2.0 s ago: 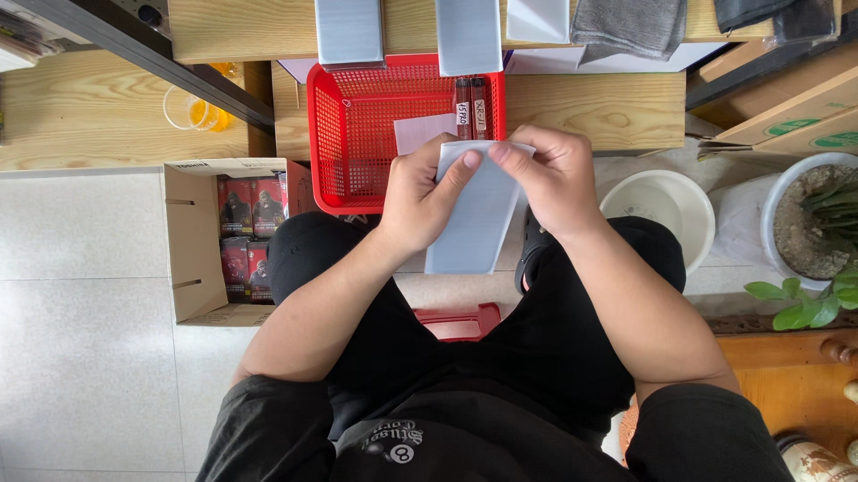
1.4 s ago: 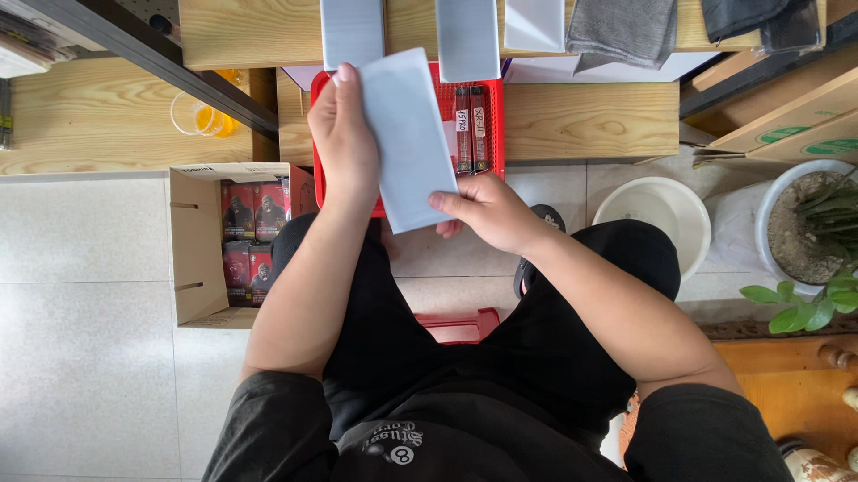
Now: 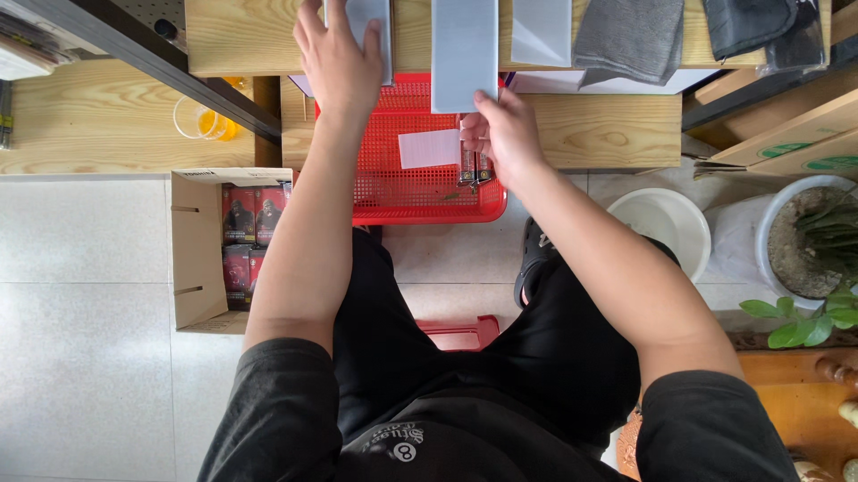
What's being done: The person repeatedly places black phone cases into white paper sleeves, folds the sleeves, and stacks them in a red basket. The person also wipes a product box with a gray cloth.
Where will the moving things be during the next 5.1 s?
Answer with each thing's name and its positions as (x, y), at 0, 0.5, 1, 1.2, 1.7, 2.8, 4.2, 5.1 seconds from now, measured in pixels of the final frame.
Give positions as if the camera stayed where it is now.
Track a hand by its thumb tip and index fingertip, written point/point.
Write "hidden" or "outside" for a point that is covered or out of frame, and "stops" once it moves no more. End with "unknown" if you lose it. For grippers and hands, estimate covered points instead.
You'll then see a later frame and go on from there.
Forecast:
white paper sleeve with screen protector inside: (367, 37) (349, 45) stops
white paper sleeve: (464, 51) (413, 90) (457, 110) (460, 113) (446, 125) (516, 250) (415, 169) (341, 125)
black screen protector with eagle print: hidden hidden (454, 15) (456, 18) (429, 17) (539, 151) (462, 171) (392, 124)
left hand: (372, 22)/outside (378, 61)/(460, 48) (432, 99)/(494, 85) (439, 102)/(500, 99) (416, 102)/(442, 94) (484, 180)/(566, 197) (416, 124)/(502, 126) (331, 79)/(417, 70)
right hand: (477, 94)/(477, 103) (444, 168)/(443, 172) (455, 167)/(446, 145) (463, 165)/(449, 150) (523, 97)/(504, 100) (623, 43)/(543, 57) (513, 144)/(501, 73) (424, 283)/(378, 226)

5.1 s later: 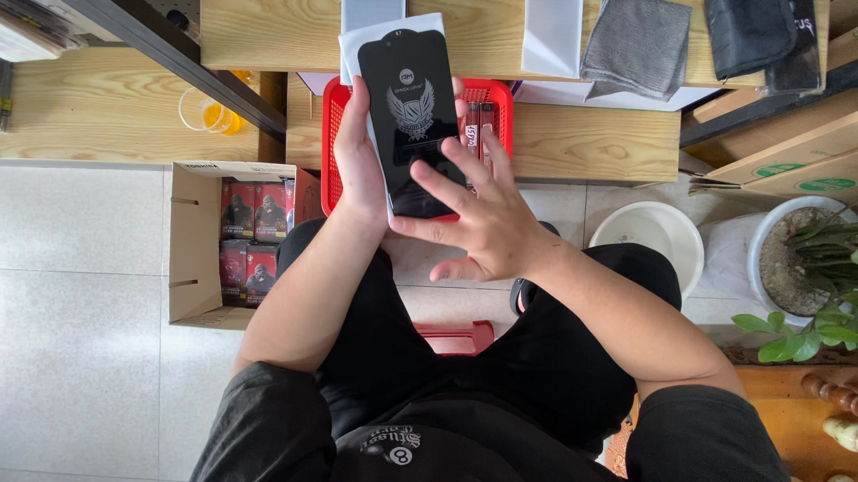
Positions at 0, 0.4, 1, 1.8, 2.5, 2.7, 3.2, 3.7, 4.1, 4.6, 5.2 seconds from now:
white paper sleeve: (367, 120) (404, 137) (417, 145) (449, 148) (398, 94) (432, 119) (450, 133) (424, 123) (361, 85) (331, 116) (410, 186)
black screen protector with eagle print: (413, 123) (449, 150) (456, 158) (477, 189) (443, 143) (465, 167) (479, 182) (473, 166) (417, 118) (375, 99) (385, 104)
left hand: (356, 76)/(440, 72) (408, 103)/(480, 105) (419, 107)/(493, 108) (455, 135)/(523, 159) (391, 100)/(476, 101) (434, 119)/(483, 115) (455, 142)/(516, 143) (431, 118)/(491, 123) (361, 78)/(444, 65) (309, 65)/(370, 21) (313, 67)/(394, 38)
right hand: (434, 280)/(391, 223) (463, 232)/(421, 170) (477, 228)/(456, 151) (517, 182)/(491, 99) (447, 251)/(401, 194) (470, 223)/(431, 157) (516, 171)/(507, 87) (525, 173)/(523, 72) (491, 209)/(462, 128) (489, 240)/(439, 176) (480, 232)/(448, 159)

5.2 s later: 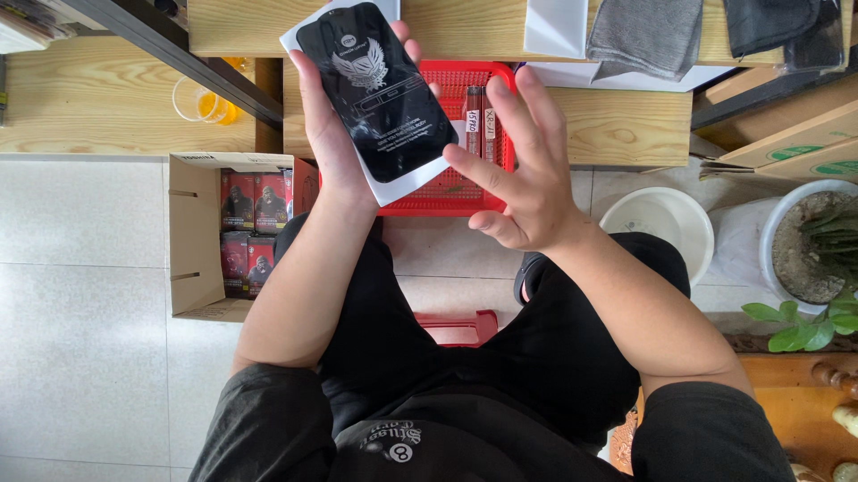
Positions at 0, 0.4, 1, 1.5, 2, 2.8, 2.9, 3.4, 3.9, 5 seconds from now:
white paper sleeve: (405, 178) (409, 176) (387, 134) (462, 146) (476, 124) (429, 115) (420, 112) (431, 117) (453, 123) (462, 131)
black screen protector with eagle print: (377, 91) (375, 93) (412, 104) (491, 160) (497, 152) (549, 118) (555, 119) (554, 128) (558, 122) (558, 120)
left hand: (298, 53)/(385, 20) (293, 56)/(387, 26) (364, 69)/(364, 21) (498, 174)/(484, 64) (522, 179)/(461, 60) (450, 126)/(438, 51) (430, 108)/(440, 73) (435, 108)/(441, 72) (447, 101)/(486, 88) (451, 105)/(444, 136)
right hand: (478, 226)/(444, 150) (480, 225)/(453, 140) (475, 255)/(423, 194) (523, 188)/(478, 123) (506, 140)/(508, 61) (623, 57)/(517, 49) (638, 59)/(520, 62) (634, 82)/(533, 43) (643, 72)/(542, 34) (627, 86)/(545, 31)

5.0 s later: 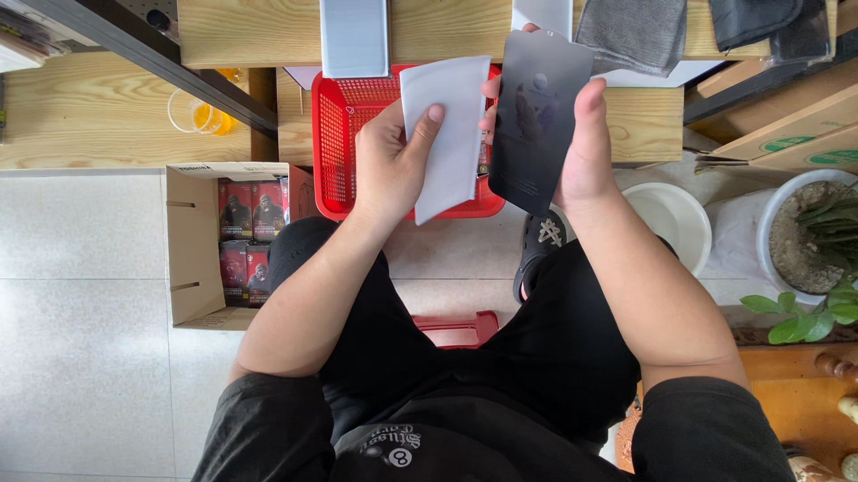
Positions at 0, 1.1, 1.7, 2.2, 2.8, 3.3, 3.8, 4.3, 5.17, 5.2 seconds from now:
white paper sleeve: (446, 134) (464, 123) (472, 155) (464, 156) (424, 137) (480, 161) (462, 180) (391, 102) (353, 22) (353, 22)
black screen protector with eagle print: (539, 120) (583, 75) (484, 88) hidden hidden hidden hidden hidden hidden hidden
left hand: (434, 108)/(429, 140) (447, 123)/(454, 111) (476, 136)/(472, 123) (468, 127)/(469, 112) (356, 65)/(375, 101) (475, 132)/(459, 139) (465, 111)/(457, 132) (324, 12)/(327, 75) (334, 9)/outside (334, 9)/outside
right hand: (602, 85)/(524, 33) (669, 53)/outside (501, 115)/(500, 67) (482, 124)/(502, 64) (427, 213)/(425, 222) (502, 96)/(487, 108) (490, 83)/(495, 129) (421, 163)/(430, 208) (443, 135)/(437, 160) (442, 137)/(437, 161)

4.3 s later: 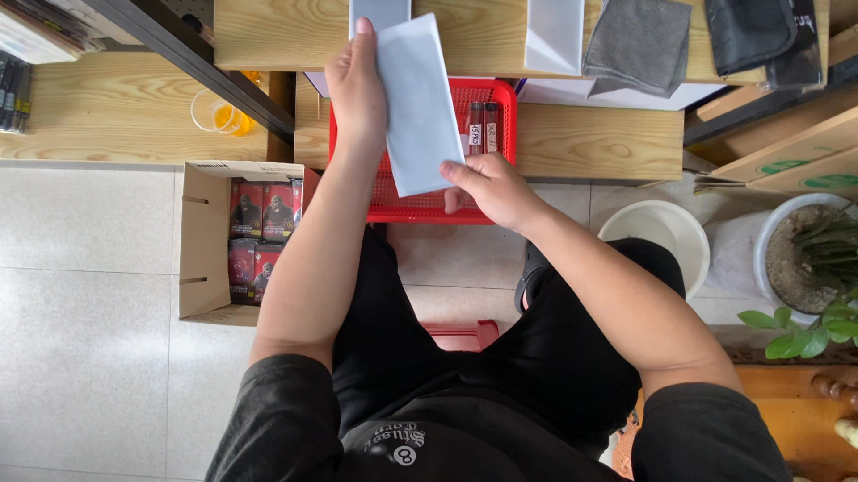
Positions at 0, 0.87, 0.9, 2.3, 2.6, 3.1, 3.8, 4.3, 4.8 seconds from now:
white paper sleeve: (417, 106) (380, 35) (380, 35) hidden hidden hidden hidden hidden hidden
stack of filled white paper sleeves: (379, 13) (389, 42) (389, 42) (488, 26) (497, 7) (481, 22) (461, 75) (464, 78) (471, 70)
left hand: (362, 22)/(360, 79) (364, 22)/(343, 5) (364, 22)/(343, 9) (486, 60)/(452, 0) (501, 49)/outside (469, 35)/(456, 14) (447, 96)/(500, 78) (466, 105)/(477, 80) (462, 87)/(471, 79)
right hand: (441, 164)/(446, 208) (461, 140)/(454, 164) (460, 142)/(453, 165) (509, 48)/(507, 26) (511, 36)/(511, 16) (497, 45)/(492, 30) (472, 134)/(465, 145) (471, 143)/(458, 156) (479, 134)/(460, 152)

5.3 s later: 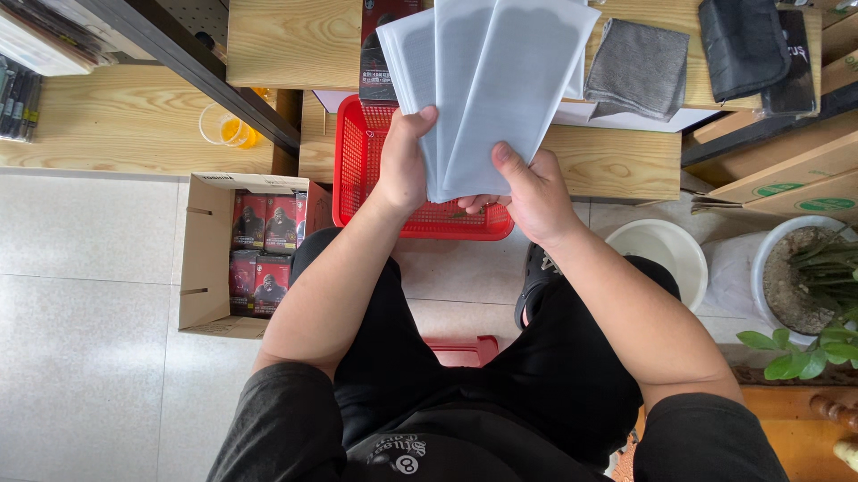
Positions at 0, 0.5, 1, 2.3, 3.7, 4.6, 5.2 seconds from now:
stack of filled white paper sleeves: (485, 96) (489, 90) (494, 81) (505, 68) (431, 97) (506, 35) (514, 34)
empty creased white paper sleeve: (576, 80) hidden hidden hidden (487, 65) (562, 27) (566, 18)
left hand: (447, 100)/(465, 93) (449, 93)/(454, 78) (433, 91)/(445, 71) (423, 94)/(419, 49) (429, 97)/(429, 87) (497, 57)/(491, 27) (498, 58)/(489, 18)
right hand: (496, 144)/(469, 162) (506, 139)/(477, 155) (514, 136)/(481, 141) (530, 118)/(505, 128) (487, 131)/(487, 99) (520, 57)/(515, 31) (530, 58)/(542, 13)

